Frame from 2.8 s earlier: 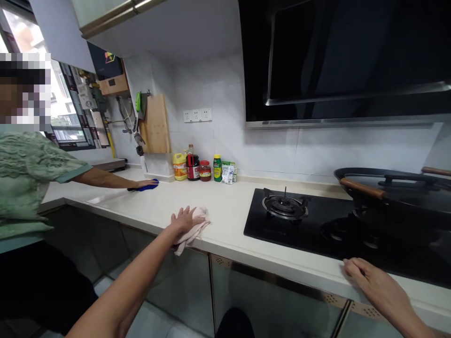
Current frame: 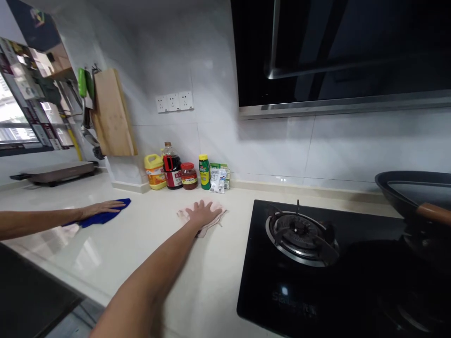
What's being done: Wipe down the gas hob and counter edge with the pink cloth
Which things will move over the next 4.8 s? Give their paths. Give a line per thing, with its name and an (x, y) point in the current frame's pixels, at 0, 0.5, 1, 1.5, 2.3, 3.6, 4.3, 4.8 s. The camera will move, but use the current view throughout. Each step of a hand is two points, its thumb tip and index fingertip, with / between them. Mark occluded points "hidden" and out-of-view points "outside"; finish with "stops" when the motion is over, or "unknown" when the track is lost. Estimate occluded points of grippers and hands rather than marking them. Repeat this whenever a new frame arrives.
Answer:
pink cloth: (204, 218) (244, 227) (251, 209) (248, 235) (313, 313) (142, 296) outside (160, 308)
left hand: (221, 208)/(212, 202) (256, 215)/(253, 213) (262, 202)/(259, 197) (265, 231)/(259, 221) outside/(360, 313) (159, 291)/(161, 274) outside (139, 335)/(161, 299)

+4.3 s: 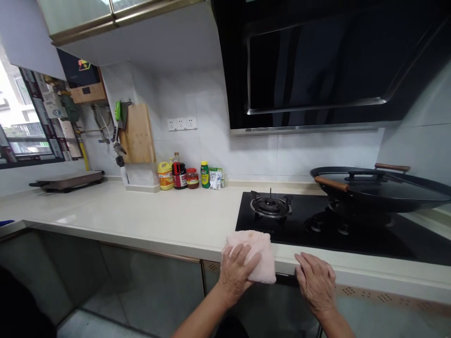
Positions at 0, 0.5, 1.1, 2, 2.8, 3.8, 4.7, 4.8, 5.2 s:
pink cloth: (249, 256) (189, 247) (234, 251) (247, 254) (329, 265) (250, 253) outside outside (420, 237)
left hand: (255, 276)/(259, 256) (178, 261)/(190, 241) (237, 268)/(238, 246) (219, 229)/(219, 228) (220, 227)/(217, 232) (220, 225)/(218, 225) stops
right hand: (300, 267)/(297, 256) (298, 269)/(295, 256) (299, 265)/(295, 254) (236, 275)/(232, 239) (337, 284)/(323, 252) (249, 257)/(242, 241) outside outside (416, 241)/(427, 231)

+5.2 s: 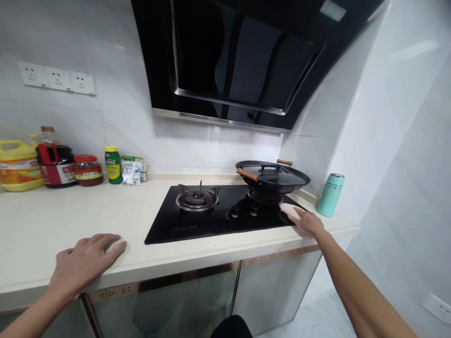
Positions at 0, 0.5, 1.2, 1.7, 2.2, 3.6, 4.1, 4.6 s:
pink cloth: (292, 212) (256, 224) (276, 225) (277, 224) (239, 229) (248, 207) (246, 209) (236, 200)
left hand: (119, 241)/(118, 240) (121, 241)/(120, 240) (120, 242)/(121, 241) (124, 240)/(121, 240) (120, 245)/(120, 242) (118, 246)/(118, 247) (118, 249)/(118, 249) (119, 250)/(117, 249)
right hand: (290, 215)/(295, 207) (259, 233)/(258, 223) (281, 229)/(283, 225) (279, 231)/(283, 225) (245, 230)/(246, 224) (240, 202)/(242, 208) (245, 213)/(245, 210) (238, 206)/(235, 199)

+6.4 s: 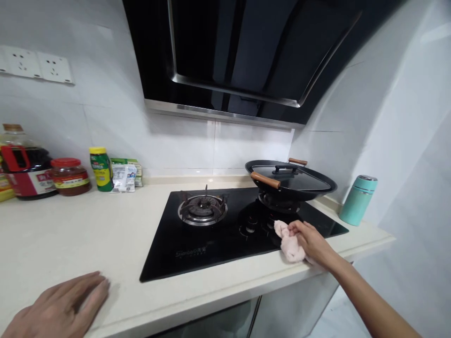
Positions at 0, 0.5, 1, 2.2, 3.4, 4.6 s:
pink cloth: (291, 243) (294, 234) (292, 234) (258, 222) (234, 218) (284, 253)
right hand: (297, 238)/(288, 235) (287, 221)/(289, 222) (274, 212)/(274, 217) (267, 238)/(268, 244) (221, 227)/(226, 219) (280, 248)/(279, 242)

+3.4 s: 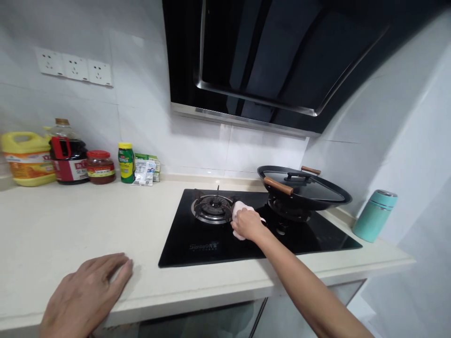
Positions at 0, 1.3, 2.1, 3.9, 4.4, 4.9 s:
pink cloth: (244, 219) (292, 258) (175, 279) hidden (354, 275) (231, 300)
right hand: (231, 226)/(236, 219) (289, 253)/(288, 247) (159, 310)/(166, 284) unknown

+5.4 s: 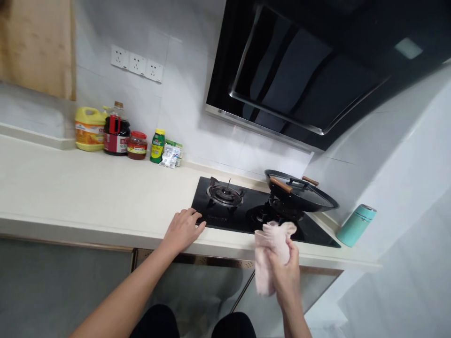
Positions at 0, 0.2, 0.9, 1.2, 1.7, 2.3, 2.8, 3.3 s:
pink cloth: (273, 253) (255, 237) (257, 243) (260, 249) (262, 250) (210, 246) (106, 237) (198, 245)
left hand: (202, 221)/(201, 217) (202, 221)/(201, 217) (280, 262)/(279, 241) (287, 278)/(285, 246) (278, 260)/(283, 250) (213, 266)/(223, 239) (97, 255)/(119, 224) (202, 260)/(213, 236)
right hand: (265, 248)/(278, 238) (254, 242)/(257, 231) (293, 234)/(288, 234) (294, 235)/(289, 235) (294, 237)/(289, 236) (293, 238)/(289, 235) (289, 238)/(287, 236) (288, 235)/(287, 235)

